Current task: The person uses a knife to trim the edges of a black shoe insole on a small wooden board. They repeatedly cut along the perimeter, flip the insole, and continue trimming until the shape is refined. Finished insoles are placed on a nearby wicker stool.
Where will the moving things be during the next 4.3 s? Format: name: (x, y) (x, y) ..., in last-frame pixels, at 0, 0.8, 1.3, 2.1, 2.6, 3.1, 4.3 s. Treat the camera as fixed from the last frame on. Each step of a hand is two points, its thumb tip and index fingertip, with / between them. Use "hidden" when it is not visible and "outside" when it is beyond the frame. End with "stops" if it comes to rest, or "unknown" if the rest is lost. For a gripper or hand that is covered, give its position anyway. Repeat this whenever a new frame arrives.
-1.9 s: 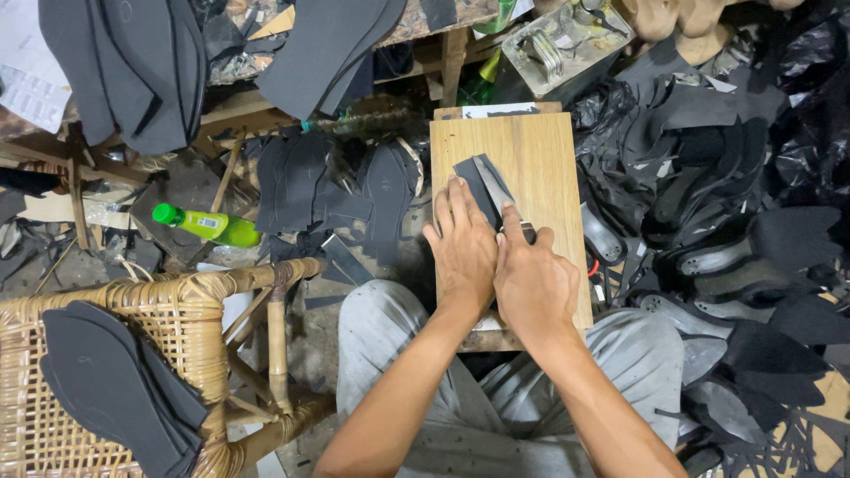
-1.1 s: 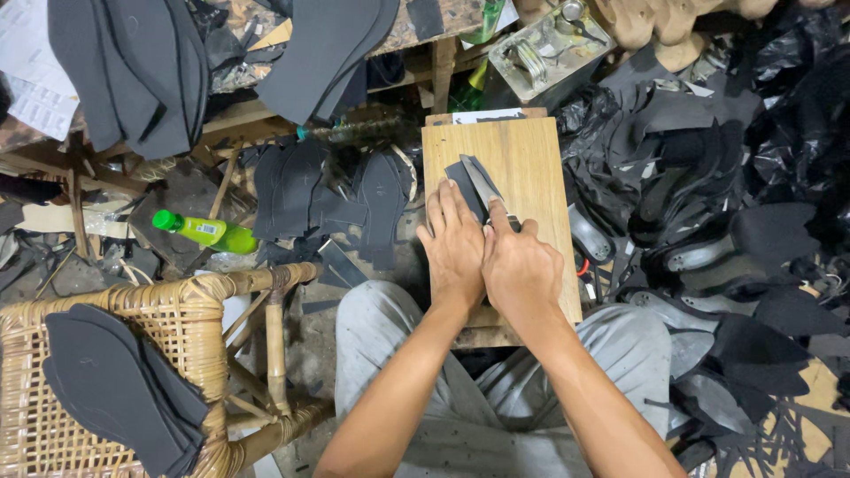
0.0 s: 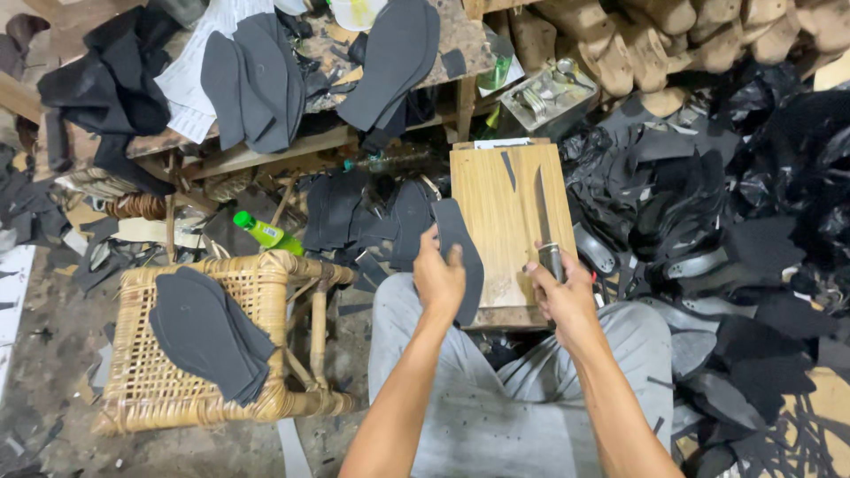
knife with dark handle: (547, 239) (623, 245) (669, 230) (620, 241) (538, 252) (524, 249) (520, 241)
black shoe insole: (460, 259) (518, 355) (539, 356) (503, 238) (506, 232) (508, 224) (505, 219)
left hand: (458, 247)/(437, 228) (506, 332)/(521, 295) (522, 336)/(520, 307) (499, 245)/(478, 219) (526, 292)/(509, 250) (524, 287)/(513, 247) (519, 278)/(509, 246)
right hand: (530, 266)/(536, 245) (530, 317)/(589, 241) (584, 293)/(635, 225) (603, 270)/(601, 260) (542, 286)/(550, 257) (527, 281)/(531, 254) (522, 274)/(526, 246)

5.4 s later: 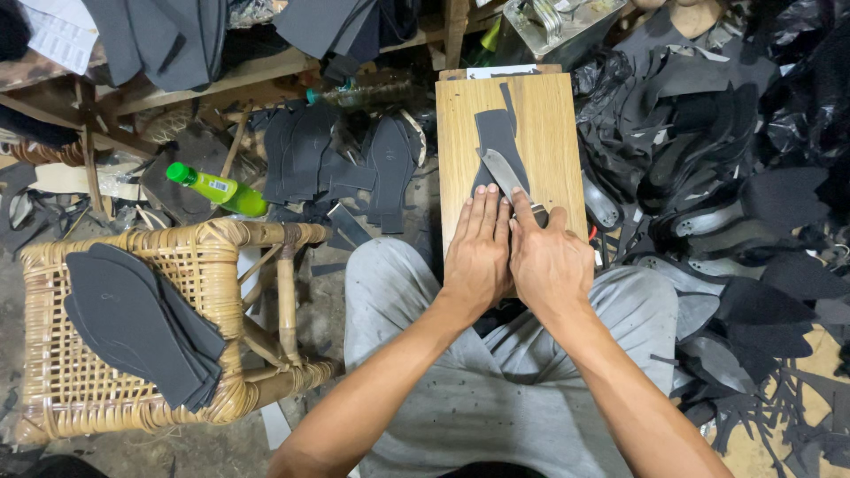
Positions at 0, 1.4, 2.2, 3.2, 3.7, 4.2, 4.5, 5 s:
knife with dark handle: (513, 186) (515, 175) (510, 161) (508, 150) (506, 145) (511, 151) (508, 144) (507, 139)
left hand: (509, 237)/(503, 199) (509, 244)/(501, 195) (514, 252)/(499, 194) (516, 253)/(499, 193) (520, 250)/(498, 190) (516, 246)/(503, 191) (517, 254)/(499, 192) (513, 243)/(498, 193)
right hand: (512, 226)/(516, 192) (512, 212)/(517, 178) (503, 196)/(507, 163) (508, 188)/(512, 152) (504, 185)/(508, 147) (516, 192)/(517, 155) (511, 187)/(514, 150) (510, 181)/(513, 144)

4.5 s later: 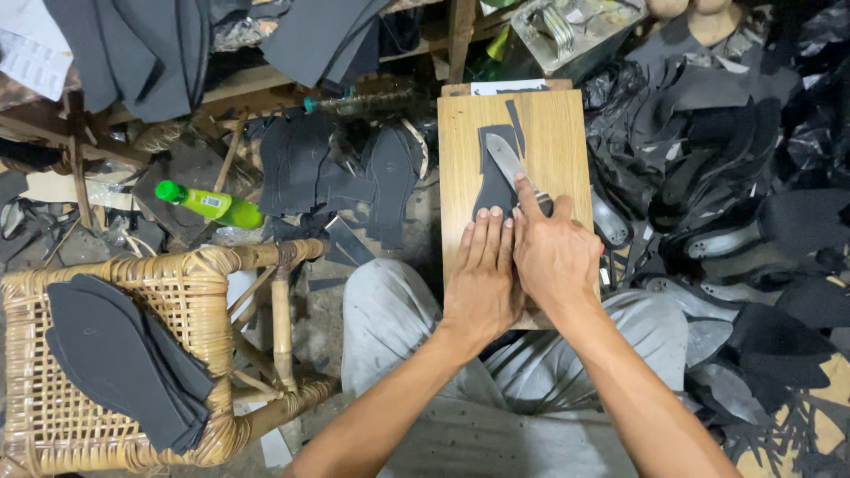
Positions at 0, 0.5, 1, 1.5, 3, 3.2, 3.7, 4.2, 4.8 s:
knife with dark handle: (515, 171) (515, 166) (515, 161) (512, 148) (599, 310) (615, 328) (713, 370) (702, 378) (610, 256)
black shoe insole: (497, 189) (494, 188) (493, 188) (493, 185) (598, 438) (587, 457) (588, 435) (577, 446) (503, 268)
left hand: (523, 284)/(505, 219) (518, 272)/(503, 220) (518, 278)/(504, 218) (514, 276)/(503, 223) (638, 455)/(626, 350) (635, 470)/(626, 377) (535, 383)/(545, 349) (536, 368)/(545, 338) (507, 233)/(484, 185)
right hand: (518, 216)/(522, 177) (517, 209)/(520, 171) (518, 202)/(522, 166) (511, 178)/(515, 146) (592, 365)/(576, 345) (593, 399)/(565, 346) (608, 441)/(654, 333) (607, 454)/(644, 342) (580, 278)/(605, 238)

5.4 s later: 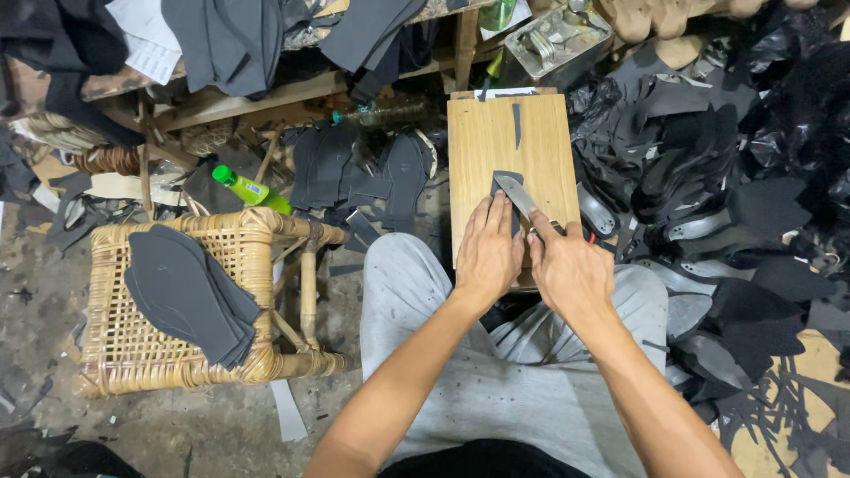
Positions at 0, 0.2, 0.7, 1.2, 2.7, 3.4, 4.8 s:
knife with dark handle: (526, 204) (524, 202) (522, 199) (524, 172) (533, 204) (538, 148) (531, 162)
right hand: (531, 238)/(533, 211) (529, 231)/(531, 207) (526, 230)/(530, 204) (533, 202)/(535, 181) (541, 238)/(543, 212) (533, 174)/(538, 166) (527, 187)/(537, 165)

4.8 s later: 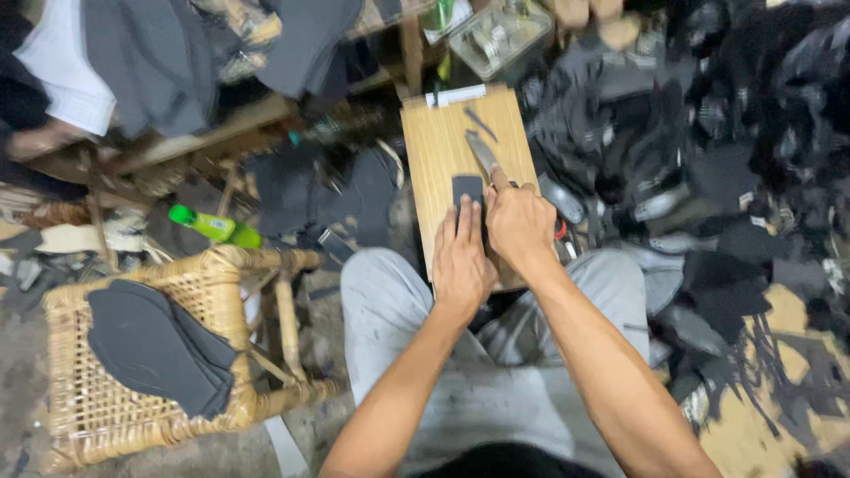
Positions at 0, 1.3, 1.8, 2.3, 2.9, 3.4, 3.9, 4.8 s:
knife with dark handle: (490, 163) (472, 156) (492, 204) (476, 165) (486, 201) (484, 173) (490, 204) (485, 202)
right hand: (489, 188)/(496, 165) (477, 173)/(478, 157) (504, 232)/(504, 208) (485, 183)/(487, 167) (499, 232)/(500, 209) (495, 194)/(495, 174) (505, 232)/(503, 207) (496, 228)/(496, 206)

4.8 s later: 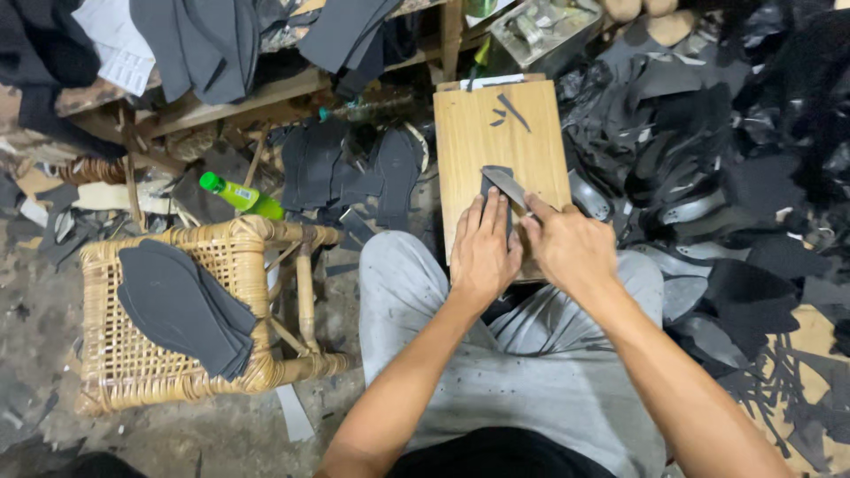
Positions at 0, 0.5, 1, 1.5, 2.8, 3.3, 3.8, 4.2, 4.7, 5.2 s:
knife with dark handle: (518, 194) (557, 183) (599, 218) (663, 241) (540, 211) (535, 205) (527, 165) (537, 208) (526, 189) (535, 206)
black shoe insole: (497, 210) (494, 235) (529, 299) (551, 280) (500, 211) stops
left hand: (513, 240)/(500, 200) (511, 212)/(469, 161) (524, 262)/(514, 245) (535, 300)/(545, 279) (520, 235)/(508, 196) (521, 238)/(510, 199) (519, 234)/(512, 194) (522, 233)/(511, 195) (521, 229)/(514, 194) (520, 238)/(512, 197)
right hand: (528, 222)/(529, 199) (540, 202)/(552, 186) (539, 280)/(577, 209) (569, 289)/(628, 218) (547, 243)/(546, 216) (541, 233)/(543, 208) (535, 185)/(535, 172) (545, 232)/(544, 208) (529, 213)/(533, 189) (546, 230)/(544, 207)

